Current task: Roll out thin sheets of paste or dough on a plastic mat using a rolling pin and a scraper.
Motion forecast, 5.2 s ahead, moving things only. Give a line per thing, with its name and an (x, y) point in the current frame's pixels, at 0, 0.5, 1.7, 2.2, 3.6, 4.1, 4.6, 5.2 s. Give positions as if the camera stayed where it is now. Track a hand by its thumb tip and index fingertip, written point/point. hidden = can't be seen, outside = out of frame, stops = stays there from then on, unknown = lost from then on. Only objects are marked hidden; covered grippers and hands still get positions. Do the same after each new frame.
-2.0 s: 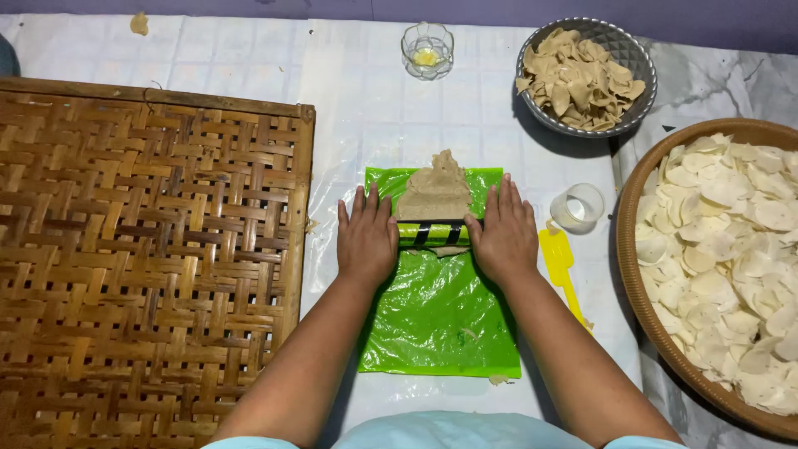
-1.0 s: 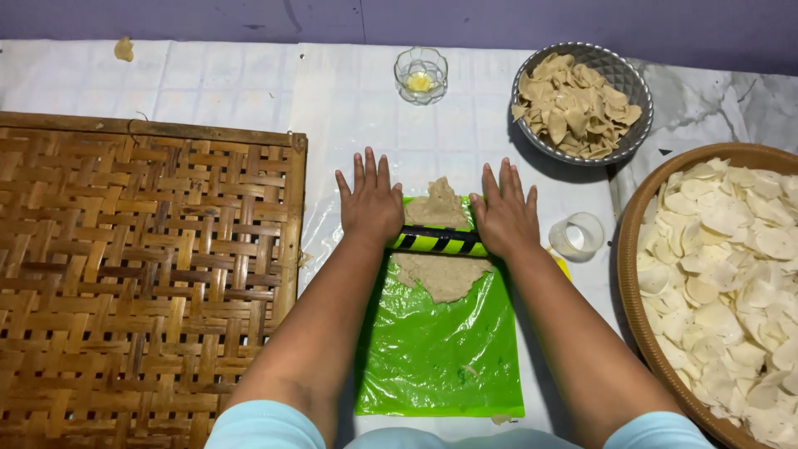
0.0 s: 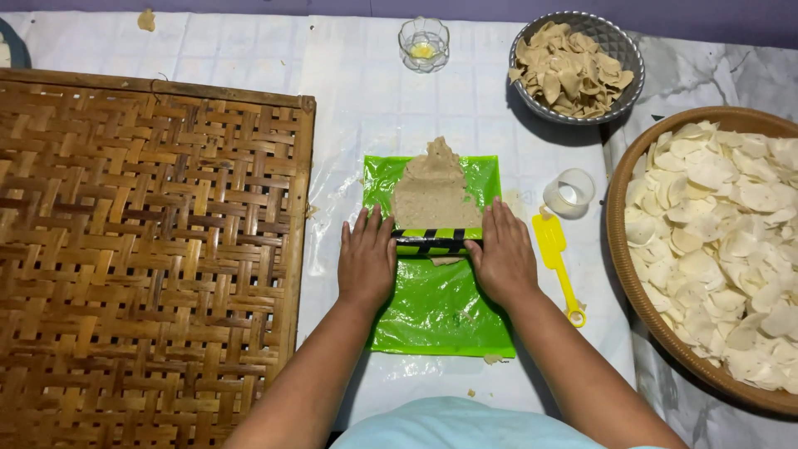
green and black striped rolling pin: (434, 242) (438, 269) (437, 267) (432, 237) (432, 229) (432, 274) (428, 224) (425, 174)
left hand: (393, 240)/(391, 217) (398, 283)/(391, 253) (395, 281)/(390, 248) (391, 251)/(390, 220) (390, 167)/(375, 146) (409, 284)/(392, 252) (400, 234)/(387, 198) (390, 131)/(380, 108)
right hand: (467, 239)/(487, 208) (468, 280)/(490, 245) (474, 287)/(487, 246) (466, 252)/(470, 219) (476, 168)/(490, 146) (457, 278)/(472, 241) (451, 235)/(467, 204) (447, 127)/(465, 95)

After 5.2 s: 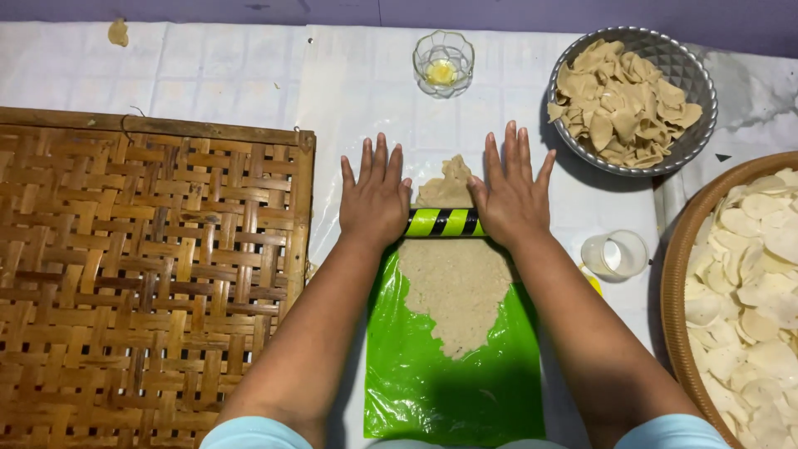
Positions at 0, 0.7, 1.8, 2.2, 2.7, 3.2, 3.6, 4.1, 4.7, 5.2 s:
green and black striped rolling pin: (444, 223) (450, 244) (454, 283) (453, 306) (451, 341) (448, 384) (448, 323) (448, 262) (448, 231) (448, 202)
left hand: (407, 178)/(397, 149) (398, 183)/(376, 155) (408, 226)/(380, 192) (402, 271)/(394, 235) (407, 330)/(399, 296) (398, 397)/(396, 364) (396, 337)/(394, 305) (420, 235)/(398, 206) (406, 232)/(393, 199) (407, 166)/(393, 143)
right hand: (470, 175)/(490, 138) (487, 184)/(513, 151) (496, 223)/(516, 191) (492, 266)/(502, 236) (489, 331)/(507, 295) (508, 404)/(504, 368) (508, 340)/(505, 312) (478, 234)/(498, 207) (467, 240)/(491, 205) (471, 169)/(490, 135)

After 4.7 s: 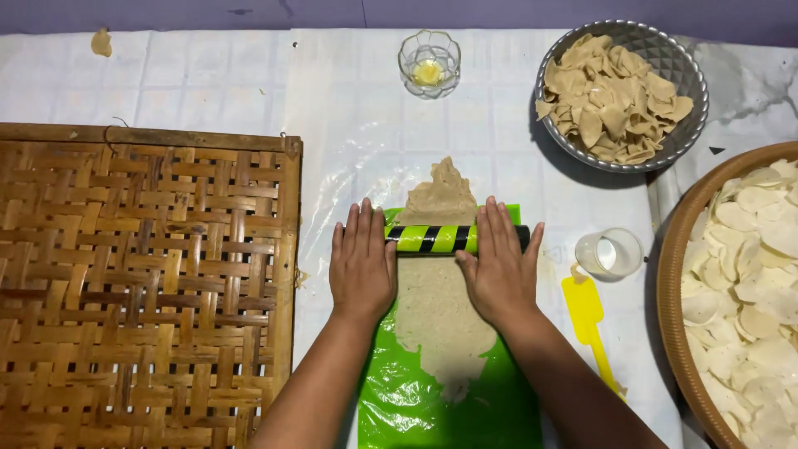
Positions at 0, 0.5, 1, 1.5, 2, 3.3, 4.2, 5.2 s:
green and black striped rolling pin: (436, 239) (437, 210) (431, 245) (433, 247) (431, 232) (439, 243) (430, 248) (451, 332)
yellow plastic spatula: (592, 333) (592, 333) (584, 325) (491, 223) (463, 195) (464, 139) (547, 330) (617, 357)
left hand: (394, 242)/(380, 209) (394, 175)/(379, 151) (398, 242)/(381, 204) (418, 263)/(408, 221) (426, 249)/(406, 218) (422, 260)/(407, 218) (391, 269)/(390, 237) (416, 311)/(409, 279)
right hand: (456, 248)/(480, 212) (458, 178)/(476, 142) (589, 353)/(599, 325) (506, 237)/(506, 238) (456, 202)/(457, 203) (436, 171)/(465, 141) (530, 360)/(551, 341) (498, 295)/(506, 272)

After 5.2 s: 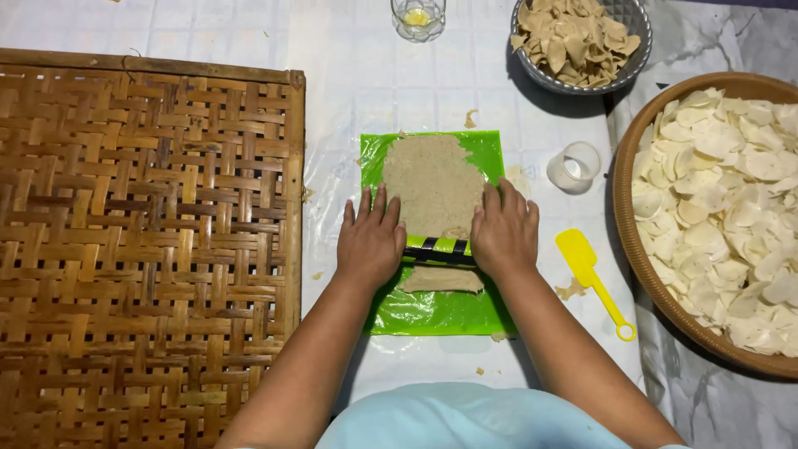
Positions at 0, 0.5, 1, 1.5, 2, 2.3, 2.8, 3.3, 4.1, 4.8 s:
green and black striped rolling pin: (438, 249) (440, 244) (436, 281) (440, 279) (445, 310) (437, 282) (439, 258) (443, 277) (441, 325) (443, 279)
left hand: (404, 229)/(397, 205) (399, 216)/(394, 190) (406, 278)/(397, 243) (416, 295)/(408, 254) (413, 326)/(415, 291) (406, 260)/(402, 235) (388, 227)/(386, 192) (393, 217)/(368, 185) (405, 320)/(394, 286) (406, 298)/(400, 265)
right hand: (479, 211)/(487, 195) (472, 195)/(490, 163) (470, 255)/(484, 220) (471, 256)/(485, 224) (471, 320)/(491, 277) (467, 263)/(479, 229) (466, 205)/(483, 179) (484, 213)/(503, 186) (474, 312)/(486, 273) (480, 293)/(485, 254)

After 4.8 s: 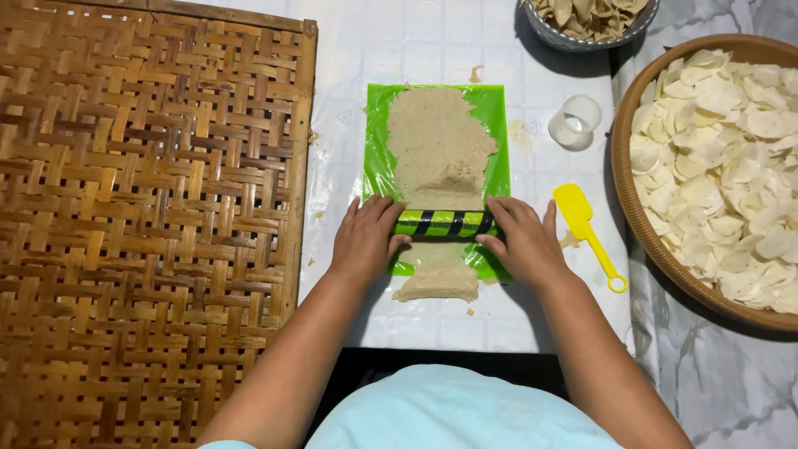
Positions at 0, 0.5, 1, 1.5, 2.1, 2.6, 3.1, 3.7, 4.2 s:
green and black striped rolling pin: (444, 223) (443, 189) (435, 189) (434, 162) (439, 154) (437, 140) (439, 140) (446, 97) (442, 110)
left hand: (406, 239)/(402, 207) (399, 207)/(401, 167) (405, 190)/(400, 165) (401, 129)/(398, 106) (409, 102)/(401, 76) (401, 97)/(399, 79) (405, 112)/(402, 78) (415, 49)/(403, 32) (418, 97)/(409, 69)
right hand: (479, 238)/(487, 201) (493, 210)/(485, 171) (464, 193)/(483, 164) (470, 136)/(490, 114) (473, 112)/(484, 85) (471, 115)/(492, 95) (473, 127)/(489, 94) (475, 70)/(498, 51) (463, 128)/(494, 93)

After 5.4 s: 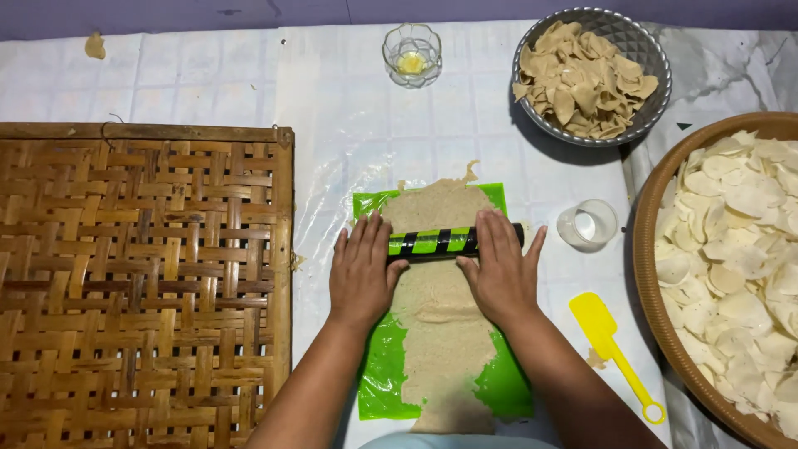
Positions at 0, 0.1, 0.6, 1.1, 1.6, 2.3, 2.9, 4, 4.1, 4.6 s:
green and black striped rolling pin: (433, 242) (430, 232) (429, 193) (488, 190) (521, 241) (514, 197) (446, 239) (459, 243) (447, 250) (429, 248)
green plastic mat: (440, 299) (440, 299) (440, 299) (440, 299) (442, 301) (443, 274) (433, 257) stops
beige dough sheet: (443, 306) (443, 306) (443, 306) (443, 306) (446, 303) (443, 276) (441, 268) stops
left hand: (407, 260)/(387, 223) (403, 232)/(384, 198) (384, 130)/(363, 114) (355, 248)/(332, 226) (366, 270)/(367, 279) (364, 243)/(367, 251) (388, 229)/(386, 201) (446, 199)/(434, 173) (416, 212)/(407, 186) (393, 213)/(375, 224)
right hand: (457, 252)/(477, 214) (454, 230)/(479, 195) (465, 141)/(478, 139) (503, 247)/(530, 226) (517, 301)/(541, 283) (509, 255)/(536, 232) (467, 290)/(491, 261) (487, 249)/(497, 242) (478, 246)/(484, 233) (461, 267)/(461, 235)

